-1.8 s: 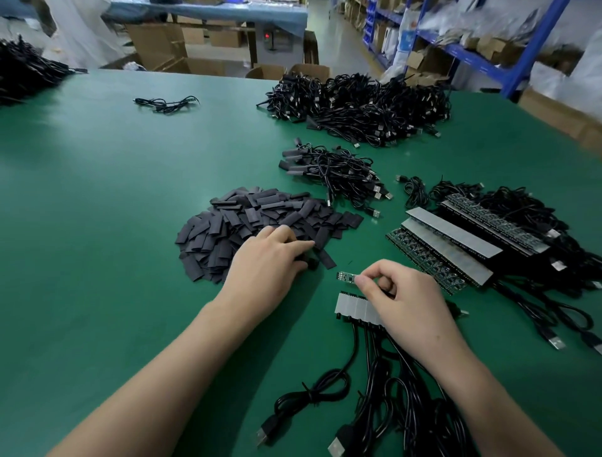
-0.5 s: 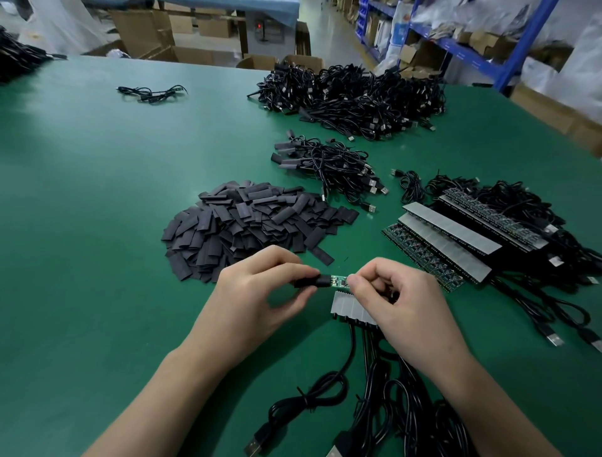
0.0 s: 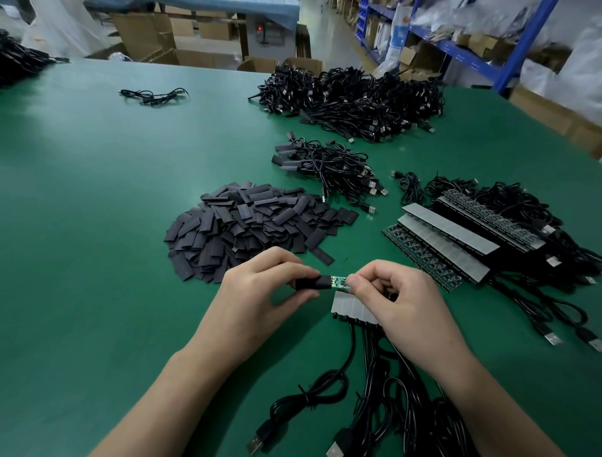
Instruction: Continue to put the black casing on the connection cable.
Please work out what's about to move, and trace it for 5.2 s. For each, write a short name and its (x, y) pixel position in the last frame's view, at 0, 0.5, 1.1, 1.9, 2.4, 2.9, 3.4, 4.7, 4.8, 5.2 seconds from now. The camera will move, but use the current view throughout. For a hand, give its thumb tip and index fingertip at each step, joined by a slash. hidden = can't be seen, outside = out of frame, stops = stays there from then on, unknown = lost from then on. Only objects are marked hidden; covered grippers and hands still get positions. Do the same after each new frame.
black sleeve casing: (314, 283) (311, 282) (315, 286) (326, 272) (318, 267) (323, 162) hidden hidden hidden hidden
black USB cable with small circuit board: (341, 283) (336, 288) (339, 289) (341, 285) (336, 284) (346, 180) hidden hidden hidden hidden
grey circuit board strip with attached cables: (356, 310) (356, 310) (356, 310) (356, 310) (356, 310) (356, 310) (370, 310) (361, 307) (363, 305) (385, 303)
black USB cable with small circuit board: (309, 398) (309, 398) (309, 398) (309, 398) (309, 398) (309, 398) (309, 398) (306, 407) (303, 406) (308, 384)
left hand: (315, 290)/(312, 273) (312, 287)/(313, 270) (316, 290)/(315, 275) (313, 276)/(306, 256) (300, 265)/(302, 264) (310, 274)/(307, 241) (348, 321)/(342, 281) (331, 283)/(330, 304) (331, 281)/(330, 302) (312, 266)/(317, 287)
right hand: (349, 277)/(358, 300) (340, 289)/(348, 306) (343, 289)/(346, 301) (346, 287)/(338, 296) (342, 296)/(337, 286) (353, 195)/(351, 202) (313, 174)/(314, 176) (330, 301)/(338, 311) (331, 297)/(336, 305) (349, 297)/(346, 300)

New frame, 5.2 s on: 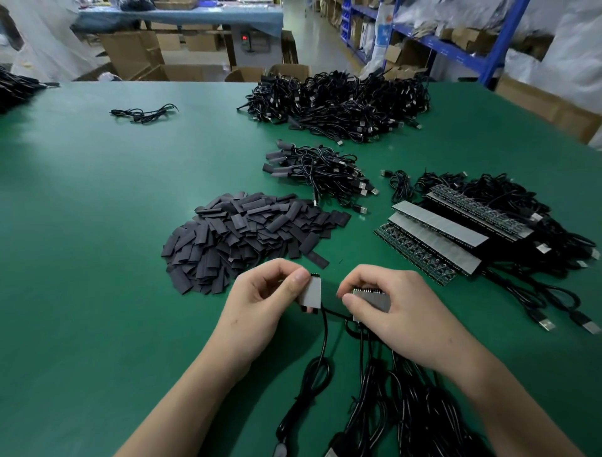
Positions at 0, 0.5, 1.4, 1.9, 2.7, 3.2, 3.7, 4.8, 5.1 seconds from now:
black USB cable with small circuit board: (309, 386) (298, 341) (301, 336) (299, 351) (305, 355) (305, 357) (308, 328) (314, 384) (328, 368)
black USB cable with small circuit board: (346, 318) (336, 324) (342, 325) (329, 373) (331, 376) (333, 379) (332, 357) (338, 329) (357, 320)
left hand: (304, 270)/(311, 290) (256, 248)/(270, 257) (287, 264)/(290, 261) (325, 289)/(322, 302) (321, 279)/(304, 314) (315, 274)/(316, 312) (274, 249)/(283, 291) (321, 272)/(320, 298) (312, 246)/(319, 238)
right hand: (343, 298)/(341, 301) (335, 292)/(325, 280) (328, 308)/(328, 314) (331, 284)/(338, 309) (327, 297)/(329, 308) (323, 294)/(327, 307) (374, 251)/(368, 265) (327, 307)/(323, 313) (351, 280)/(342, 300)

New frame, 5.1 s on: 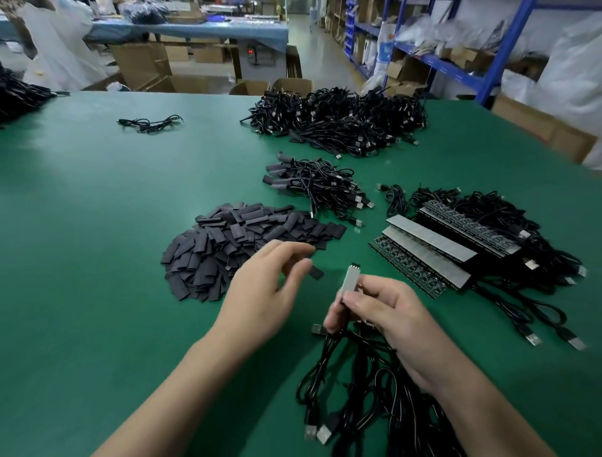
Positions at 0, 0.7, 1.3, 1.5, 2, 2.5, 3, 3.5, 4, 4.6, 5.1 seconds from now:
black USB cable with small circuit board: (318, 377) (327, 368) (325, 381) (322, 383) (325, 380) (325, 381) (324, 383) (323, 383) (324, 384) (326, 383) (327, 373)
black sleeve casing: (314, 272) (309, 267) (317, 303) (316, 307) (310, 301) (313, 305) (315, 309) (315, 309) (316, 309) (317, 316) (302, 296)
left hand: (307, 257)/(314, 250) (318, 269)/(313, 269) (307, 300)/(311, 292) (314, 299)/(308, 299) (317, 312)/(318, 288) (321, 312)/(321, 293) (323, 316)/(325, 298) (323, 313)/(325, 296) (323, 315)/(326, 297) (329, 321)/(327, 307) (312, 304)/(312, 290)
right hand: (342, 291)/(332, 310) (361, 276)/(342, 281) (323, 303)/(318, 297) (320, 314)/(316, 297) (331, 303)/(323, 292) (331, 302)/(331, 310) (325, 308)/(329, 311) (334, 308)/(329, 312) (330, 308)/(329, 311) (334, 318)/(337, 323) (370, 277)/(332, 288)

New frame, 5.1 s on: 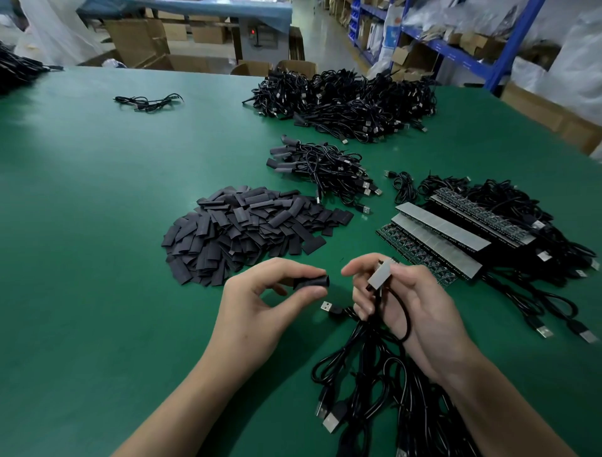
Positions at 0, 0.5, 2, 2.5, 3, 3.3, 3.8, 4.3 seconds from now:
black USB cable with small circuit board: (362, 318) (361, 317) (365, 301) (366, 302) (362, 315) (363, 317) (368, 314) (369, 311)
black sleeve casing: (312, 282) (314, 283) (313, 296) (319, 301) (309, 290) (308, 289) (314, 296) (321, 302)
left hand: (321, 291)/(323, 276) (324, 291)/(323, 278) (325, 303)/(325, 288) (330, 308)/(329, 293) (321, 298)/(321, 287) (318, 296)/(318, 282) (326, 299)/(323, 285) (332, 303)/(328, 291)
right hand: (384, 264)/(342, 274) (365, 266)/(354, 287) (342, 298)/(339, 290) (340, 301)/(339, 292) (360, 277)/(355, 284) (346, 291)/(344, 300) (341, 298)/(344, 315) (341, 303)/(340, 317)

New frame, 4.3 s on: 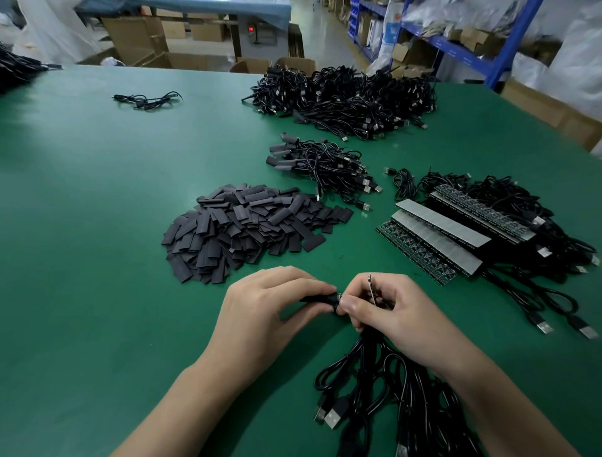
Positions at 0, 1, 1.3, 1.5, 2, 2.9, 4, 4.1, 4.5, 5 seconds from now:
black USB cable with small circuit board: (339, 367) (335, 374) (334, 375) (329, 379) (313, 228) (293, 193) stops
black USB cable with small circuit board: (369, 307) (366, 318) (365, 318) (360, 322) (360, 312) (362, 312) (360, 315) (359, 315) (357, 313) (354, 312)
black sleeve casing: (321, 299) (329, 275) (331, 278) (325, 279) (284, 170) hidden hidden hidden hidden hidden
black sleeve casing: (314, 241) (314, 241) (314, 241) (314, 241) (315, 241) (315, 240) (332, 291) (331, 288) (305, 268) (313, 282)
left hand: (332, 300)/(328, 288) (313, 281)/(312, 261) (318, 281)/(315, 266) (323, 283)/(318, 268) (284, 176)/(274, 164) (325, 245)/(313, 228) (347, 303)/(338, 281) (342, 295)/(338, 275) (308, 279)/(310, 260) (316, 288)/(320, 272)
right hand: (341, 300)/(340, 314) (341, 290)/(338, 305) (336, 289)/(339, 306) (335, 294)/(331, 306) (357, 285)/(352, 274) (368, 278)/(364, 300) (348, 283)/(350, 298) (347, 283)/(351, 300) (372, 272)/(371, 300) (349, 280)/(358, 296)

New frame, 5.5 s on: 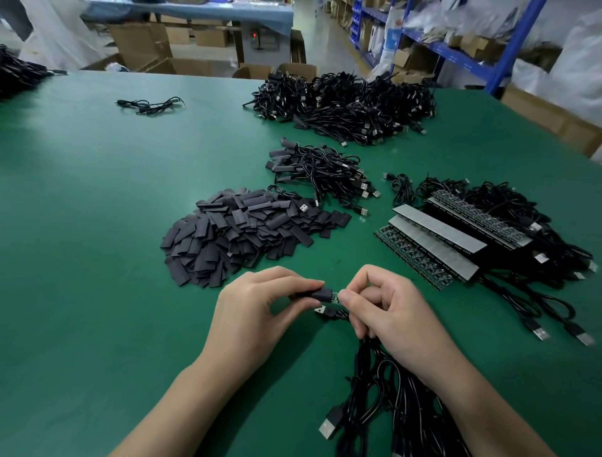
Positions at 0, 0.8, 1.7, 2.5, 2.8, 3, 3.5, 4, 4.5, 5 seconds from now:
black USB cable with small circuit board: (346, 315) (350, 316) (344, 318) (347, 317) (348, 318) (346, 317) (345, 316) (341, 316) (341, 316) (314, 304)
black sleeve casing: (315, 294) (313, 292) (323, 300) (322, 300) (320, 303) (321, 300) (328, 278) (328, 278) (329, 276) (285, 253)
left hand: (321, 297)/(320, 284) (318, 299)/(318, 282) (323, 299)/(323, 286) (325, 300)/(324, 287) (330, 305)/(327, 292) (331, 302)/(325, 286) (315, 285)/(316, 253) (309, 275)/(313, 256) (316, 281)/(318, 256) (275, 253)/(271, 243)
right hand: (341, 292)/(349, 305) (351, 291)/(343, 286) (345, 301)/(344, 302) (340, 295)/(342, 304) (340, 298)/(340, 304) (337, 296)/(340, 305) (342, 287)/(343, 301) (343, 286)/(340, 295) (340, 290)/(338, 305) (329, 307)/(326, 305)

